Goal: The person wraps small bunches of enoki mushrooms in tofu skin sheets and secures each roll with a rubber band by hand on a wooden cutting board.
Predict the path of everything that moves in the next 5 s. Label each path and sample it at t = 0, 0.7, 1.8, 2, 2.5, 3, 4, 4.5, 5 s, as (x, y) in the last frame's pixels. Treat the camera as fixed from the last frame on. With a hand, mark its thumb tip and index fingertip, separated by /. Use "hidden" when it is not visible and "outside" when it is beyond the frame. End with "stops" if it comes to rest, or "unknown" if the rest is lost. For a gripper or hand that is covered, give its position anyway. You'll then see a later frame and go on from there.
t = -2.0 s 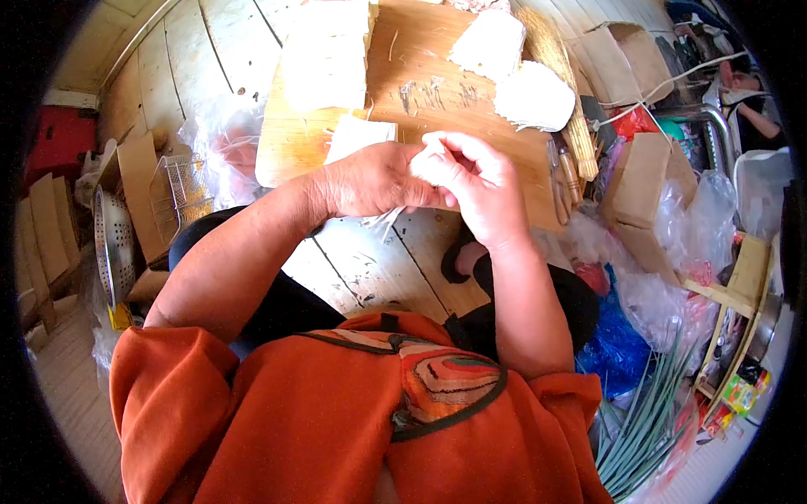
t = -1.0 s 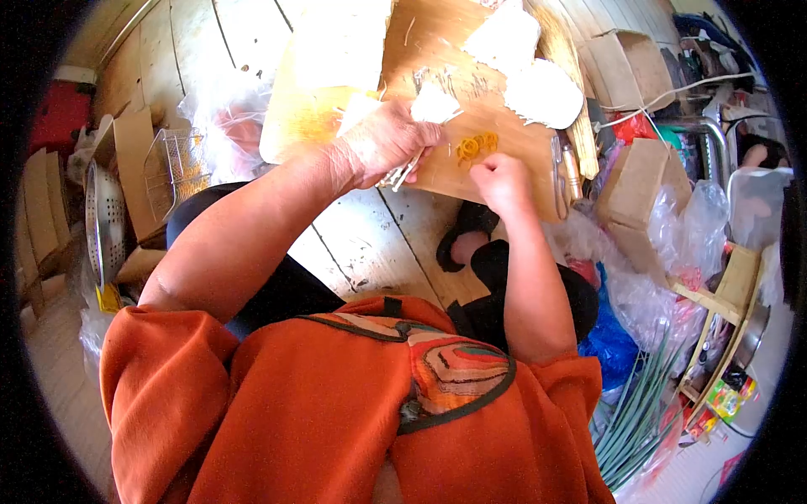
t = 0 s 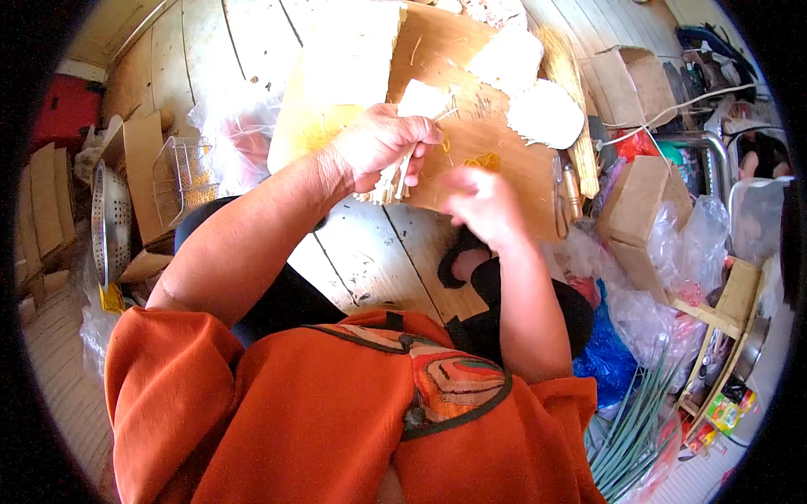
bundle of pale strands: (416, 116) (430, 131) (448, 204) (446, 197) (440, 198) (365, 82) (361, 100) (358, 110) (346, 117)
loose pile of pale strands: (382, 186) (382, 186) (382, 186) (382, 186) (382, 186) (382, 186) (416, 180) (413, 179) (430, 173)
yellow rubber band: (445, 145) (453, 167) (431, 205) (431, 198) hidden hidden hidden hidden hidden
left hand: (440, 135)/(432, 146) (452, 157)/(438, 166) (443, 251)/(459, 218) (438, 253)/(463, 205) (440, 245)/(457, 195) (356, 94)/(348, 67) (342, 112)/(343, 95) (344, 115)/(354, 107) (420, 193)/(427, 180)
right hand: (445, 195)/(442, 183) (473, 160)/(450, 163) (438, 221)/(435, 192) (437, 213)/(439, 183) (428, 215)/(426, 185) (432, 197)/(441, 168) (439, 184)/(439, 180) (437, 188)/(439, 184) (429, 190)/(439, 188)

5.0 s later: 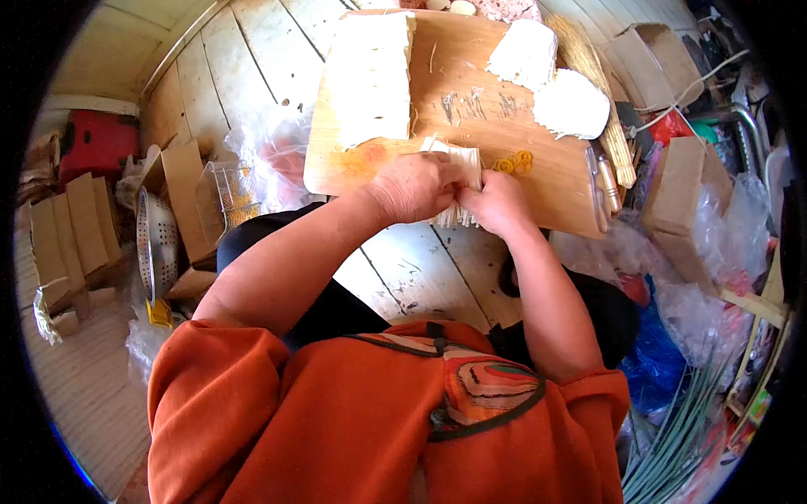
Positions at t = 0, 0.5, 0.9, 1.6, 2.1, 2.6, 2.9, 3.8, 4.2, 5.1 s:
bundle of pale strands: hidden (486, 177) (497, 175) (442, 146) (453, 180) (449, 150) (469, 146) (508, 191) (511, 175) (518, 152)
loose pile of pale strands: (456, 176) (446, 188) (436, 148) stops
left hand: (450, 197)/(456, 184) (443, 184)/(445, 180) (460, 144)/(465, 126) (452, 134)/(464, 144) (452, 182)/(483, 186) (443, 112)/(489, 127) (472, 113)/(503, 130) (538, 172)/(531, 196) (532, 170)/(530, 182) (506, 172)/(508, 162)
right hand: (461, 194)/(472, 191) (479, 178)/(473, 186) (499, 176)/(483, 171) (464, 180)/(471, 180) (460, 163)/(456, 162) (515, 163)/(514, 137) (504, 151)/(511, 146) (530, 173)/(519, 159) (536, 155)/(526, 142) (516, 146)/(515, 141)

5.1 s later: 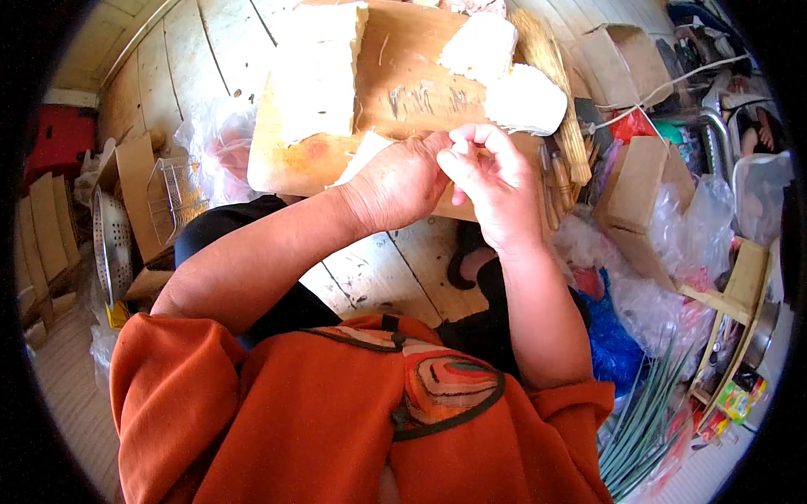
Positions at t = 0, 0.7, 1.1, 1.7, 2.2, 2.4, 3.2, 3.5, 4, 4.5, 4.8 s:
bundle of pale strands: (459, 154) (423, 191) (363, 92) (383, 151) (376, 142) (368, 139) (401, 141) (424, 158) (433, 151) (386, 104) (392, 116)
left hand: (446, 173)/(450, 162) (456, 189)/(462, 202) (398, 83)/(393, 110) (388, 165)/(379, 160) (390, 162)/(376, 176) (395, 137)/(391, 157) (422, 150)/(426, 152) (428, 182)/(429, 151) (421, 176)/(418, 152) (420, 113)/(407, 127) (420, 132)/(410, 142)
right hand: (456, 149)/(455, 143) (443, 154)/(441, 150) (442, 137)/(439, 132) (383, 189)/(401, 193) (403, 172)/(409, 179) (414, 166)/(416, 173) (406, 174)/(417, 171) (413, 170)/(419, 140) (424, 151)/(431, 137) (463, 167)/(466, 166) (448, 183)/(462, 187)

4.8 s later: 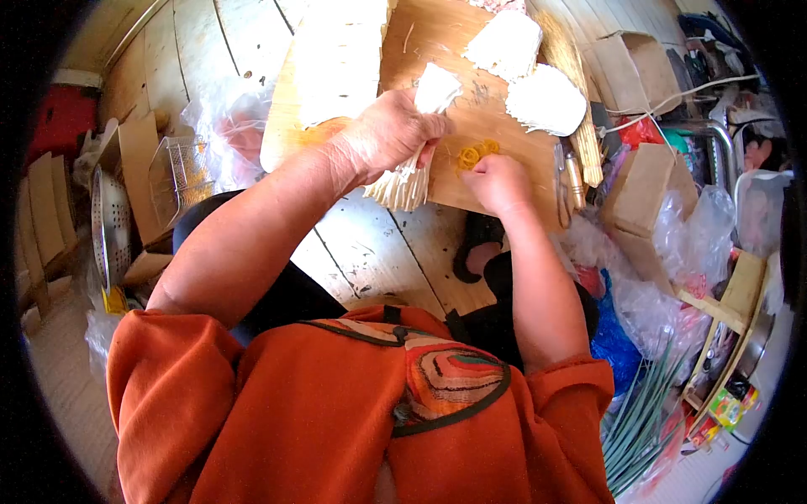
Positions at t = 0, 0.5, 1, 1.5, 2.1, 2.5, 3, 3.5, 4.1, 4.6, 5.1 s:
bundle of pale strands: (430, 103) (440, 123) (442, 115) (460, 154) (449, 174) (372, 117) (356, 120) (330, 127) stops
bundle of pale strands: hidden hidden hidden hidden hidden hidden hidden hidden hidden (444, 167) (488, 151)
loose pile of pale strands: (401, 184) (401, 184) (401, 184) (401, 184) (401, 184) (401, 184) (401, 184) (410, 168) (428, 174) (414, 193) (413, 132)
left hand: (454, 122)/(443, 131) (464, 152)/(455, 156) (463, 139)/(452, 148) (456, 194)/(460, 180) (454, 220)/(460, 160) (352, 129)/(353, 106) (332, 127)/(340, 106) (398, 151)/(381, 118) (426, 177)/(403, 133) (425, 174)/(412, 132) (443, 141)/(428, 89)
right hand: (467, 176)/(480, 180) (476, 150)/(474, 147) (480, 152)/(453, 143) (451, 165)/(459, 123) (443, 188)/(446, 163) (467, 157)/(471, 140) (449, 190)/(457, 165) (412, 187)/(430, 190) (432, 186)/(442, 187) (444, 178)/(450, 178) (501, 148)/(481, 137)

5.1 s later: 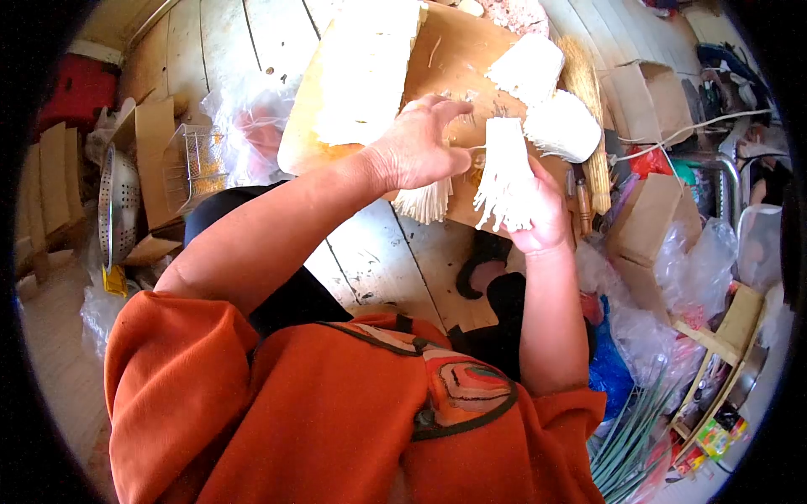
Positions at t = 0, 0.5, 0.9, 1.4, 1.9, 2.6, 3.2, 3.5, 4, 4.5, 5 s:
bundle of pale strands: (506, 174) (473, 126) (469, 209) (475, 199) (492, 195) (475, 128) (451, 120) (462, 132) (483, 143) (483, 140) (506, 177)
yellow rubber band: hidden hidden hidden hidden hidden hidden hidden (495, 166) (506, 166) (520, 170) hidden
left hand: (463, 160)/(452, 107) (489, 136)/(490, 142) (504, 208)/(500, 212) (496, 217)/(487, 222) (500, 231)/(489, 186) (491, 137)/(486, 149) (478, 116)/(468, 134) (488, 158)/(478, 149) (501, 168)/(492, 165) (502, 168)/(495, 161) (482, 192)/(488, 169)
right hand: (519, 173)/(500, 160) (471, 173)/(469, 166) (500, 181)/(495, 164) (500, 170)/(497, 158) (489, 175)/(489, 176) (525, 159)/(525, 153) (494, 179)/(493, 173) (505, 167)/(505, 166) (520, 168)/(513, 168) (534, 170)/(514, 151) (491, 188)/(499, 166)

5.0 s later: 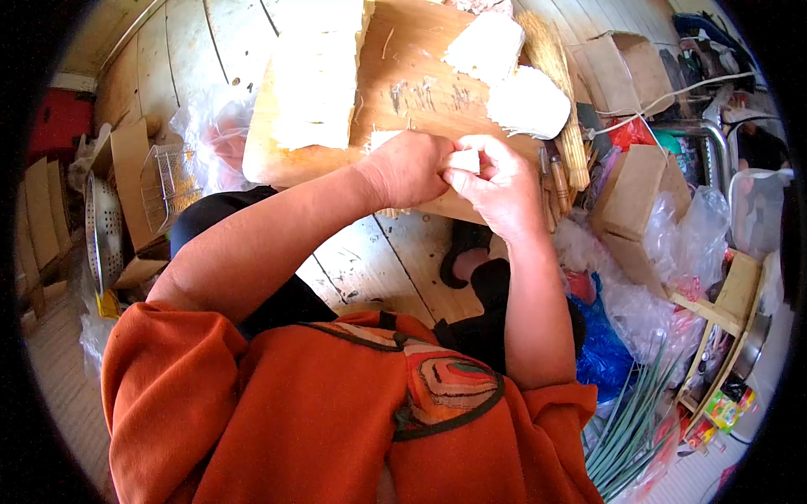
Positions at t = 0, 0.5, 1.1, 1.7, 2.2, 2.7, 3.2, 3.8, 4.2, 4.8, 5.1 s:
bundle of pale strands: (462, 161) (466, 172) (374, 103) (334, 81) (313, 74) (313, 74) (313, 74) (313, 74) (313, 74) (313, 74) hidden
bundle of pale strands: hidden hidden hidden hidden hidden hidden (411, 173) (444, 169) (426, 140) (380, 147) (350, 91)
loose pile of pale strands: (387, 141) (387, 141) (387, 141) (387, 141) (387, 141) (397, 170) (383, 193) (374, 167) (374, 167) (382, 168) (385, 168)
left hand: (442, 180)/(447, 155) (459, 194)/(472, 136) (380, 88)/(388, 101) (313, 91)/(325, 76) (349, 114)/(350, 96) (374, 181)/(387, 177) (372, 190)/(398, 178) (395, 101)/(405, 94) (442, 147)/(448, 144) (390, 106)/(405, 124) (346, 41)/(379, 55)
right hand: (448, 174)/(456, 151) (449, 183)/(449, 160) (449, 164)/(450, 155) (419, 191)/(424, 176) (408, 188)/(422, 174) (399, 184)/(423, 184) (407, 183)/(417, 187) (453, 168)/(427, 167) (407, 162)/(409, 166) (392, 180)/(388, 172) (397, 178)/(395, 167)

